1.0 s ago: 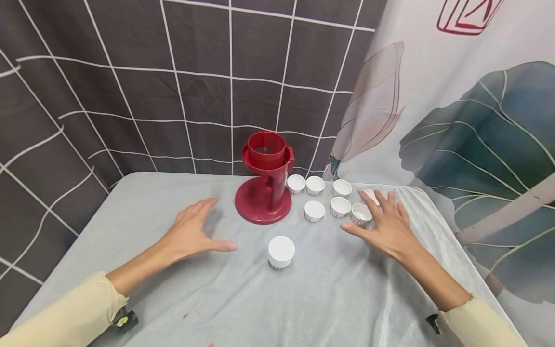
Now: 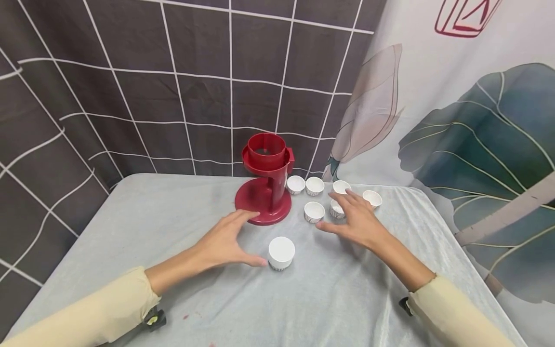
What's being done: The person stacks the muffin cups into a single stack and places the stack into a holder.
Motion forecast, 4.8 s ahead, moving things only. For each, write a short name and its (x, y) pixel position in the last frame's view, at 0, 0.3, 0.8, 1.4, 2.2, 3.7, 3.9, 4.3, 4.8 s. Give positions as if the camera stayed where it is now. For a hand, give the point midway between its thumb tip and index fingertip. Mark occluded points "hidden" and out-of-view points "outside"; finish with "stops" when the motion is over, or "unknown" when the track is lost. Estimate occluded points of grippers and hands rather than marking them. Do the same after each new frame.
white paper muffin cup stack: (281, 253) (281, 253) (281, 253) (284, 252) (283, 252) (282, 238) (281, 238) (281, 240) (280, 243)
white paper muffin cup: (314, 212) (314, 212) (314, 212) (314, 212) (313, 211) (305, 214) (301, 215) (292, 219) (287, 229)
left hand: (265, 236) (273, 240) (285, 248) (291, 254) (288, 254) (287, 241) stops
right hand: (329, 209) (320, 210) (315, 210) (314, 210) (312, 211) (305, 215) (300, 216) (290, 219) (285, 230)

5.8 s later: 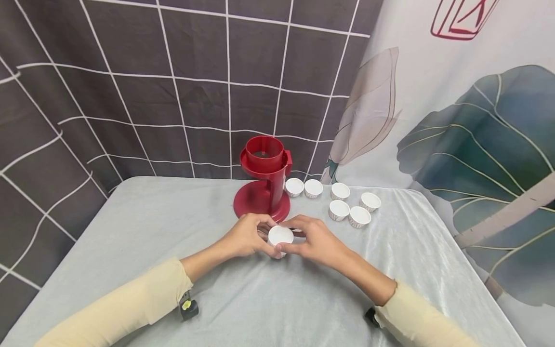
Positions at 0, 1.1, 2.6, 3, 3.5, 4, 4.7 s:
white paper muffin cup: (339, 210) (339, 210) (339, 210) (339, 210) (339, 211) (338, 211) (328, 214)
right hand: (281, 239) (282, 239) (333, 211) (340, 209) (342, 209) (339, 209) (330, 212)

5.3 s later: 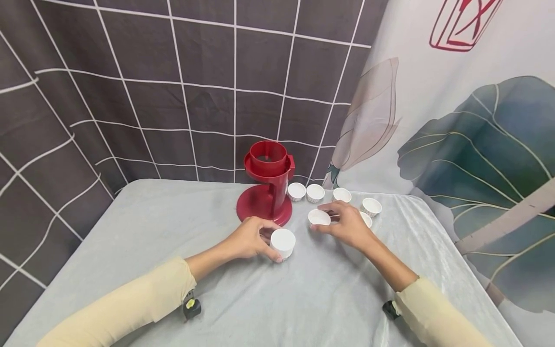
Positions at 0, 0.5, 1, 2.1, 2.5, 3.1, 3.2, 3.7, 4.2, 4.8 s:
white paper muffin cup: (319, 220) (308, 222) (302, 224) (284, 237) stops
right hand: (319, 219) (308, 223) (301, 225) (283, 239) (282, 241) (283, 242) (283, 242) (284, 241) (301, 235) (328, 223)

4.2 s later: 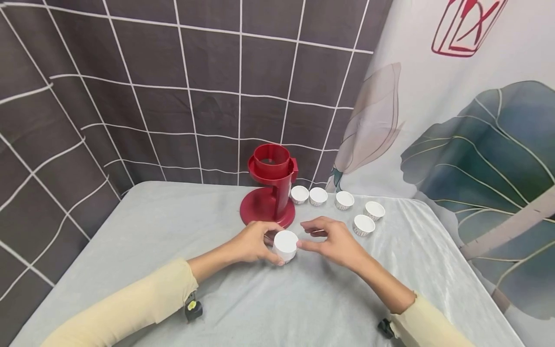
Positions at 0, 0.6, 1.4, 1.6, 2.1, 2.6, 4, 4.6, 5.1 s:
white paper muffin cup: (363, 226) (363, 226) (363, 226) (363, 226) (363, 225) (361, 225) (330, 226) (316, 226) (301, 229)
right hand: (304, 237) (331, 226) (359, 215) (365, 215) (367, 225) (364, 229) (330, 225) (316, 224) (303, 230)

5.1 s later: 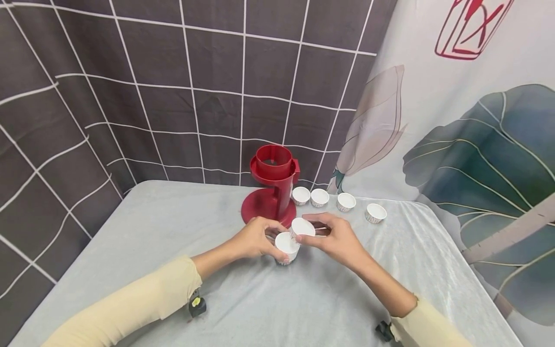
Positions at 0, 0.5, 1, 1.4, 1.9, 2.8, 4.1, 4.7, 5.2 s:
white paper muffin cup: (303, 229) (293, 236) (288, 241) stops
right hand: (304, 231) (293, 237) (290, 242) (289, 246) (289, 247) (313, 229) (375, 206) (383, 211) (375, 218)

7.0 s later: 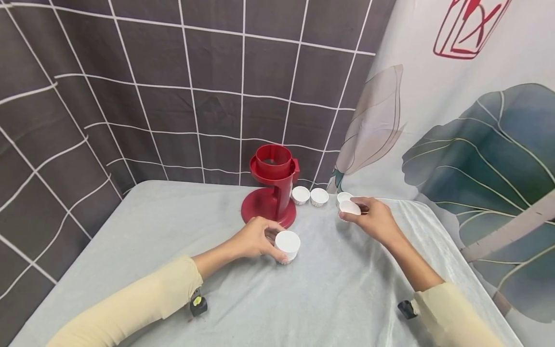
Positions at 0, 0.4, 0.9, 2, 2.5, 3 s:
white paper muffin cup: (349, 210) (338, 214) (318, 223) (295, 234) (291, 239) (288, 241)
right hand: (348, 209) (336, 214) (317, 222) (293, 234) (290, 239) (288, 242)

